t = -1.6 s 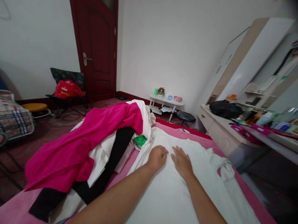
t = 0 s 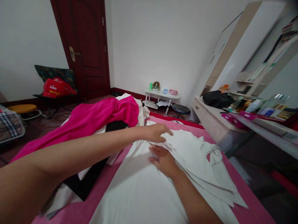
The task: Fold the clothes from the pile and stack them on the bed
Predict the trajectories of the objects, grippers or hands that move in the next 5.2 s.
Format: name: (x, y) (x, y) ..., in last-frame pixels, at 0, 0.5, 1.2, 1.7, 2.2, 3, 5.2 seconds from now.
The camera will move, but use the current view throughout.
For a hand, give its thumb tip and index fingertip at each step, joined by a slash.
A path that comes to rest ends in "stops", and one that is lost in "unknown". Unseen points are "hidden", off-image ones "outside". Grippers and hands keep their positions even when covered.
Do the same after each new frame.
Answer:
white long-sleeved shirt: (161, 174) (161, 175) (175, 172) (175, 168) (169, 170) (172, 174) (175, 168)
left hand: (164, 140)/(172, 136) (110, 195)/(112, 180) (142, 220)/(141, 213) (166, 163)/(170, 157) (166, 158)/(164, 147) (163, 158)/(164, 149) (168, 141)/(169, 140)
right hand: (150, 158)/(148, 149) (161, 142)/(165, 139) (177, 125)/(179, 127) (175, 132)/(173, 129) (158, 130)/(157, 126) (172, 198)/(158, 195) (257, 108)/(263, 106)

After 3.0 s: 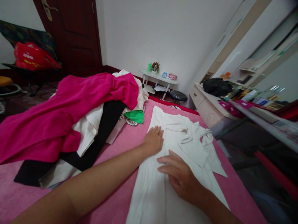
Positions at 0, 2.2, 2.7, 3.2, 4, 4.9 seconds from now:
white long-sleeved shirt: (172, 152) (174, 148) (173, 152) (174, 151) (170, 157) (180, 157)
left hand: (162, 139)/(164, 131) (168, 124)/(168, 124) (166, 116)/(160, 112) (158, 118)/(161, 112) (158, 120)/(161, 117) (154, 145)/(163, 152)
right hand: (171, 172)/(159, 169) (273, 93)/(281, 91) unknown

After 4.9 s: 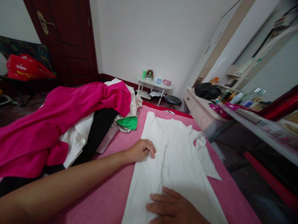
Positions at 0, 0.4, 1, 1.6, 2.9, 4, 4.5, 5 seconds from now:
white long-sleeved shirt: (170, 162) (169, 163) (169, 161) (171, 159) (172, 159) (165, 162) (165, 157) (160, 153)
left hand: (146, 151)/(155, 158) (136, 178)/(149, 186) (148, 217)/(154, 169) (143, 184)/(150, 161) (162, 169)/(168, 156) (156, 131)/(155, 130) (172, 100)/(171, 103) (155, 108)/(153, 112)
right hand: outside outside (164, 171)/(164, 174) (163, 185)/(166, 166) (212, 116)/(210, 116) (202, 197)/(209, 202) (186, 183)/(188, 186) (169, 172)/(173, 175)

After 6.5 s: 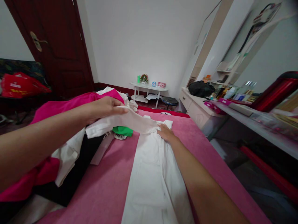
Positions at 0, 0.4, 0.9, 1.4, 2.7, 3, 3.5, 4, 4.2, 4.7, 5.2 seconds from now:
white long-sleeved shirt: (154, 162) (155, 159) (157, 175) (157, 176) (155, 180) (153, 178) (156, 178) (157, 172) (157, 172) (155, 169) (160, 161)
right hand: (158, 130)/(158, 125) (163, 132)/(162, 125) (161, 141)/(160, 131) (174, 182)/(166, 166) (182, 206)/(165, 199) (165, 207)/(156, 200) (167, 172)/(169, 169) (184, 181)/(176, 169) (194, 180)/(183, 168) (170, 200)/(161, 186) (176, 151)/(172, 156)

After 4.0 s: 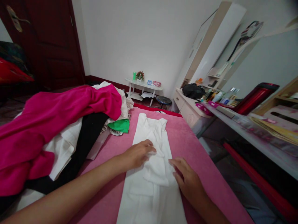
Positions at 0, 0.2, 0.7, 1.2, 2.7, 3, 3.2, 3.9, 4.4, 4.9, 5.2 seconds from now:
white long-sleeved shirt: (153, 165) (153, 165) (151, 162) (156, 155) (165, 112) (155, 132) (157, 134) (155, 131) (156, 132) (159, 127) (168, 126)
left hand: (146, 159)/(156, 153) (131, 157)/(145, 155) (134, 175)/(148, 178) (143, 136)/(138, 145) (145, 114)/(148, 106) (134, 137)/(141, 139) (149, 121)/(155, 118) (146, 127)/(145, 125) (150, 133)/(149, 130) (157, 143)/(163, 143) (154, 135)/(158, 135)
right hand: (176, 172)/(169, 162) (184, 172)/(175, 161) (163, 188)/(156, 176) (170, 146)/(166, 151) (184, 120)/(184, 114) (179, 149)/(173, 145) (179, 123)/(175, 117) (166, 131)/(168, 129) (165, 132)/(166, 130) (161, 132)/(160, 129) (172, 126)/(171, 125)

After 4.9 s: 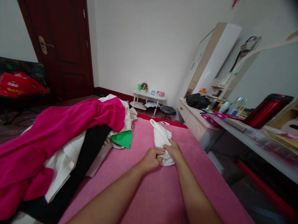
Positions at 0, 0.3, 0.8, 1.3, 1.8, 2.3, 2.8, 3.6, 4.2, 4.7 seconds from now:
white long-sleeved shirt: (162, 141) (172, 138) (180, 128) (179, 132) stops
magenta garment: (55, 133) (55, 133) (55, 133) (55, 133) (55, 133) (55, 133) (52, 143) (118, 175) (117, 180) (183, 187)
left hand: (160, 159)/(167, 158) (157, 149)/(162, 149) (160, 153)/(164, 152) (161, 153)/(164, 152) (160, 154)/(165, 153) (159, 164)/(164, 162) (71, 122)/(70, 115) outside/(160, 221) outside/(154, 194) outside
right hand: (165, 145)/(164, 142) (177, 139)/(175, 138) (183, 130)/(185, 128) (191, 132)/(192, 134) (182, 138)/(186, 136) (171, 149)/(177, 146) (172, 150)/(177, 146) (176, 149)/(175, 147) (165, 144)/(164, 142) unknown

